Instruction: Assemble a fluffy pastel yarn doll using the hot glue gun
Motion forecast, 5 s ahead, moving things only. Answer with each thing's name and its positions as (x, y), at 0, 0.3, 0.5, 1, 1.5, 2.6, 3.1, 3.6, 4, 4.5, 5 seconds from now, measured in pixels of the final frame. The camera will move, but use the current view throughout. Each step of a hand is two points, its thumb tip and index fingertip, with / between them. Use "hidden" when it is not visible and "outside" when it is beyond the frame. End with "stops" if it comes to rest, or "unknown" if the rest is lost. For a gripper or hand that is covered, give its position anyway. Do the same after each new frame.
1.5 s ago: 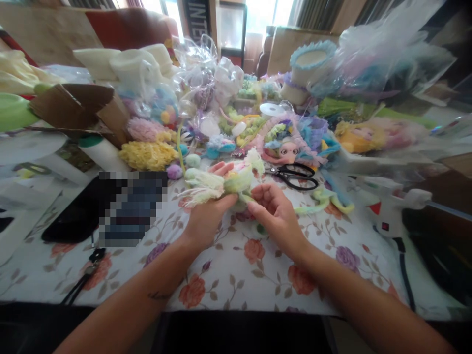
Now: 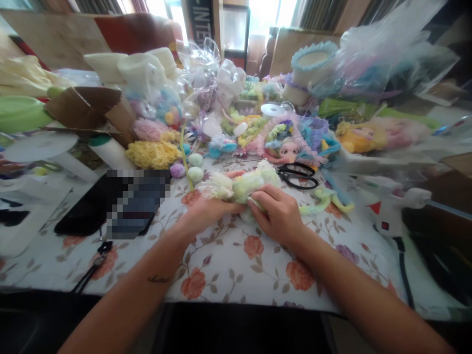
fluffy pale green yarn doll: (247, 184) (247, 185) (246, 186) (250, 183) (252, 177) (254, 191) (258, 193) (257, 195) (257, 197) (252, 196) (252, 197)
left hand: (248, 205)/(249, 183) (238, 194)/(235, 172) (203, 174)/(196, 160) (239, 199)/(240, 168) (240, 191)/(251, 164) (243, 207)/(249, 182) (244, 209)/(252, 183) (247, 209)/(253, 183) (249, 209)/(253, 184) (248, 205)/(252, 185) (245, 205)/(253, 183)
right hand: (253, 200)/(251, 206) (253, 199)/(250, 204) (253, 199)/(250, 205) (252, 198)/(250, 204) (254, 195)/(249, 200) (261, 210)/(255, 208) (265, 209)/(263, 212) (266, 205)/(267, 205) (266, 206)/(264, 206) (256, 210)/(260, 207) (262, 216)/(254, 215)

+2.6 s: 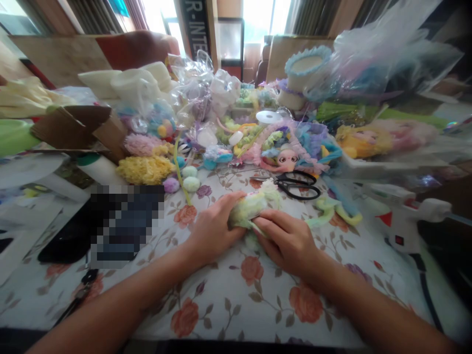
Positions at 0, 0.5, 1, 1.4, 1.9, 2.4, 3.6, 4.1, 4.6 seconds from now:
left hand: (239, 223)/(246, 195) (241, 225)/(249, 196) (244, 226)/(250, 197) (246, 225)/(249, 198) (245, 222)/(248, 199) (241, 221)/(249, 198) (240, 221)/(244, 198) (229, 221)/(242, 198) (234, 220)/(245, 191)
right hand: (259, 229)/(252, 227) (263, 228)/(260, 232) (264, 223)/(264, 224) (264, 224)/(262, 225) (253, 229)/(257, 226) (259, 238)/(251, 236) (261, 235)/(247, 234) (257, 235)/(244, 233) (257, 224)/(251, 221)

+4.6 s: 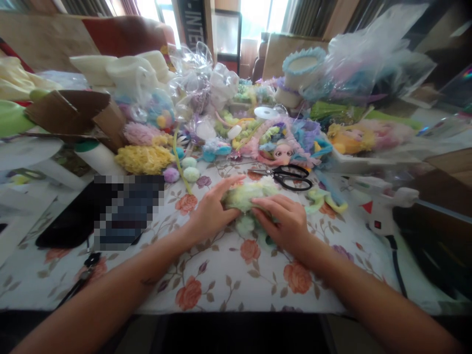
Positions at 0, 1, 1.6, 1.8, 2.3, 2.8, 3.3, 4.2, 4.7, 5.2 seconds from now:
fluffy pale green yarn doll: (248, 197) (251, 198) (252, 198) (252, 199) (248, 195) (239, 182) (242, 186) stops
left hand: (233, 208)/(245, 180) (235, 209)/(253, 186) (249, 210)/(253, 185) (250, 214)/(253, 186) (247, 208)/(248, 181) (237, 194)/(235, 171) (238, 198)/(240, 175) (235, 193)/(241, 178) (245, 201)/(239, 176) (244, 201)/(238, 175)
right hand: (256, 209)/(250, 206) (252, 221)/(246, 218) (255, 221)/(249, 219) (258, 220)/(251, 219) (261, 214)/(255, 217) (254, 206)/(255, 199) (244, 201)/(247, 205) (250, 202)/(250, 211) stops

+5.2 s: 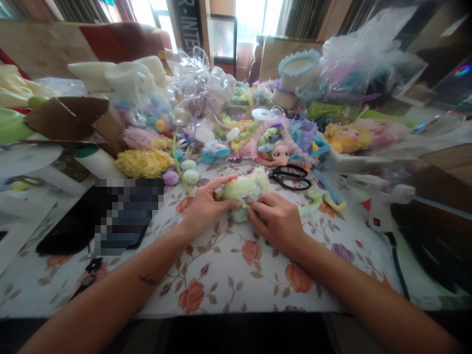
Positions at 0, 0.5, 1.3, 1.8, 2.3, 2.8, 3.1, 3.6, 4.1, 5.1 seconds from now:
white hot glue gun: (381, 198) (381, 198) (381, 198) (381, 198) (380, 195) (402, 207) (310, 212) (298, 223) (291, 224) (286, 221)
right hand: (250, 207)/(252, 215) (259, 208)/(248, 203) (253, 207)/(243, 188) (274, 190)/(264, 174) (380, 208)/(392, 206) (364, 208)/(363, 218) (287, 229)/(285, 232) (274, 239)/(270, 233) (271, 239)/(277, 264) (268, 237)/(275, 263)

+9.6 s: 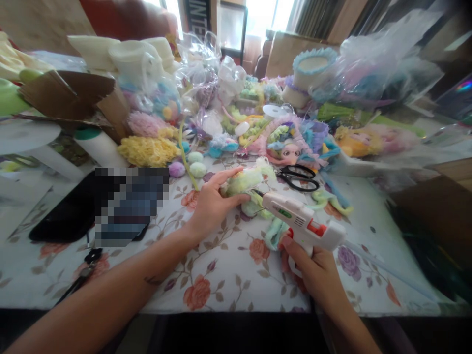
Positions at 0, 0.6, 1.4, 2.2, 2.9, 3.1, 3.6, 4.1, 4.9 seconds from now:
fluffy pale green yarn doll: (247, 181) (248, 180) (247, 180) (244, 176) (242, 174) (240, 172) (246, 177) stops
white hot glue gun: (303, 218) (300, 221) (303, 218) (408, 205) (400, 203) stops
left hand: (250, 195)/(244, 168) (250, 195)/(243, 168) (250, 194)/(243, 168) (249, 188)/(234, 163) (245, 187)/(234, 162) (244, 186)/(234, 161) (246, 189)/(241, 165) (245, 190)/(242, 166) (245, 191)/(244, 168)
right hand: (282, 234)/(283, 256) (281, 235)/(287, 267) (282, 233)/(282, 254) (380, 211)/(379, 221) (322, 218)/(324, 221) (272, 197)/(279, 197) (250, 199)/(257, 196) (260, 200)/(251, 195) (250, 198)/(249, 198)

